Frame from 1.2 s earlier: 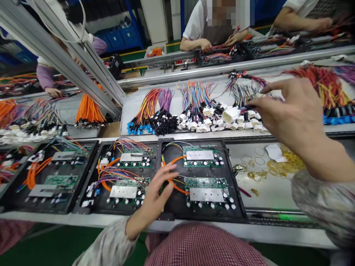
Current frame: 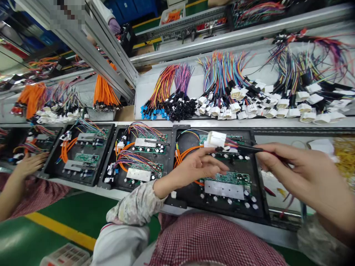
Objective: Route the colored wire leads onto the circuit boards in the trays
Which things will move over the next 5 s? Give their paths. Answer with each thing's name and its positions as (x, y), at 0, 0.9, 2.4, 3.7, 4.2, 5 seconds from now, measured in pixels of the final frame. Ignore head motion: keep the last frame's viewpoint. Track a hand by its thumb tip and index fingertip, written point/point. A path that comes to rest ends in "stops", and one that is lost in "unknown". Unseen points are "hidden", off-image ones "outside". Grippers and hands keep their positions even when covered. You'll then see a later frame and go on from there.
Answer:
multicolored wire harness with white connector: (229, 144) (182, 136) (180, 133) (177, 130) stops
left hand: (225, 173)/(224, 148) (202, 145)/(204, 142) (195, 132)/(197, 133) (193, 129)/(195, 129) stops
right hand: (250, 157)/(243, 161) (227, 140)/(231, 140) (210, 136)/(209, 136) (211, 136)/(210, 136) (211, 137)/(209, 137) (245, 137)/(253, 145)

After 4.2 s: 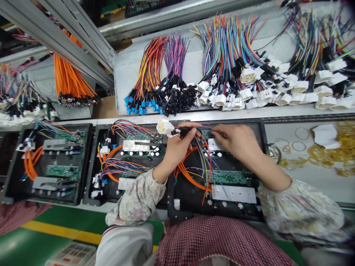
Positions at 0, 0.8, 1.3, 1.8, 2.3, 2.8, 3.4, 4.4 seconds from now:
right hand: (215, 133)/(212, 133) (261, 133)/(266, 141) (262, 132)/(261, 133) (262, 135)/(260, 136) (261, 135)/(259, 136) (240, 145)/(236, 149) (236, 131)/(233, 128) (214, 133)/(212, 132)

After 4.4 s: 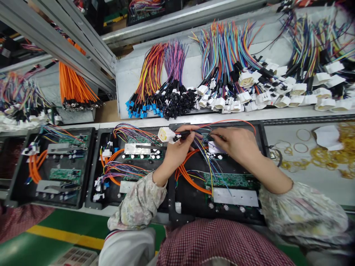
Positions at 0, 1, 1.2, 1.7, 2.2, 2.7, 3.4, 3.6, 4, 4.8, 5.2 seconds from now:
right hand: (215, 136)/(212, 135) (206, 135)/(203, 135) (207, 135)/(204, 136) (233, 138)/(235, 141) (230, 133)/(226, 131) (231, 137)/(230, 133) (245, 129)/(241, 129) (245, 130)/(241, 127) (253, 140)/(249, 141) (245, 136)/(242, 136) (244, 141)/(243, 135)

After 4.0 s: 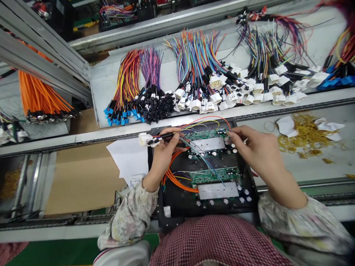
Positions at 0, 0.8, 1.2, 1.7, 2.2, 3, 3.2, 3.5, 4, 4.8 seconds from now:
right hand: (227, 137)/(225, 138) (221, 134)/(219, 134) (219, 139)/(219, 133) (209, 134)/(206, 134) (211, 143)/(211, 139) (204, 135)/(203, 136) (207, 140)/(209, 139) (212, 135)/(210, 136) (209, 133)/(206, 132) (205, 134)/(202, 133)

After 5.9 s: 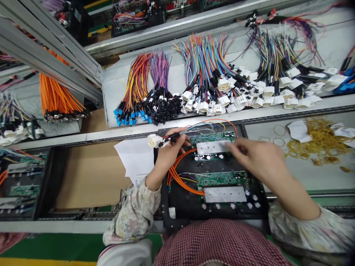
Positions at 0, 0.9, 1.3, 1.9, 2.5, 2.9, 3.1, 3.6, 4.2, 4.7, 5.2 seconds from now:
multicolored wire harness with white connector: (166, 140) (175, 139) (191, 124) stops
purple wire harness with black connectors: hidden hidden hidden (152, 94) (218, 177) (207, 156) (197, 149) (182, 140) (178, 137) (174, 135) (170, 136)
left hand: (186, 135)/(187, 130) (187, 146)/(188, 127) (176, 119)/(173, 107) (160, 82)/(156, 87) (219, 173)/(212, 195) (217, 159)/(222, 160) (207, 149)/(207, 147) (193, 141)/(196, 140) (185, 135)/(189, 131) (182, 133)/(185, 129) (182, 132)/(185, 129)
right hand: (226, 146)/(232, 152) (226, 135)/(223, 135) unknown

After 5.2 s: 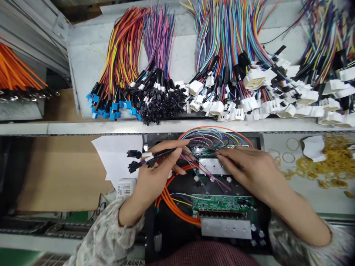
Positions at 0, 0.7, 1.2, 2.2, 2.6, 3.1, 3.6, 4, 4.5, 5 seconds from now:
left hand: (183, 149)/(188, 144) (183, 150)/(190, 143) (184, 151)/(190, 141) (185, 151)/(194, 148) (188, 152)/(192, 145) (187, 152)/(191, 143) (188, 152)/(192, 148) stops
right hand: (221, 158)/(216, 158) (220, 157)/(215, 159) (224, 158)/(219, 155) (221, 169)/(220, 163) (254, 154)/(249, 150) (245, 153)/(237, 150) (217, 157)/(210, 153) (211, 152)/(206, 149) (217, 163)/(213, 159) (213, 153)/(209, 149)

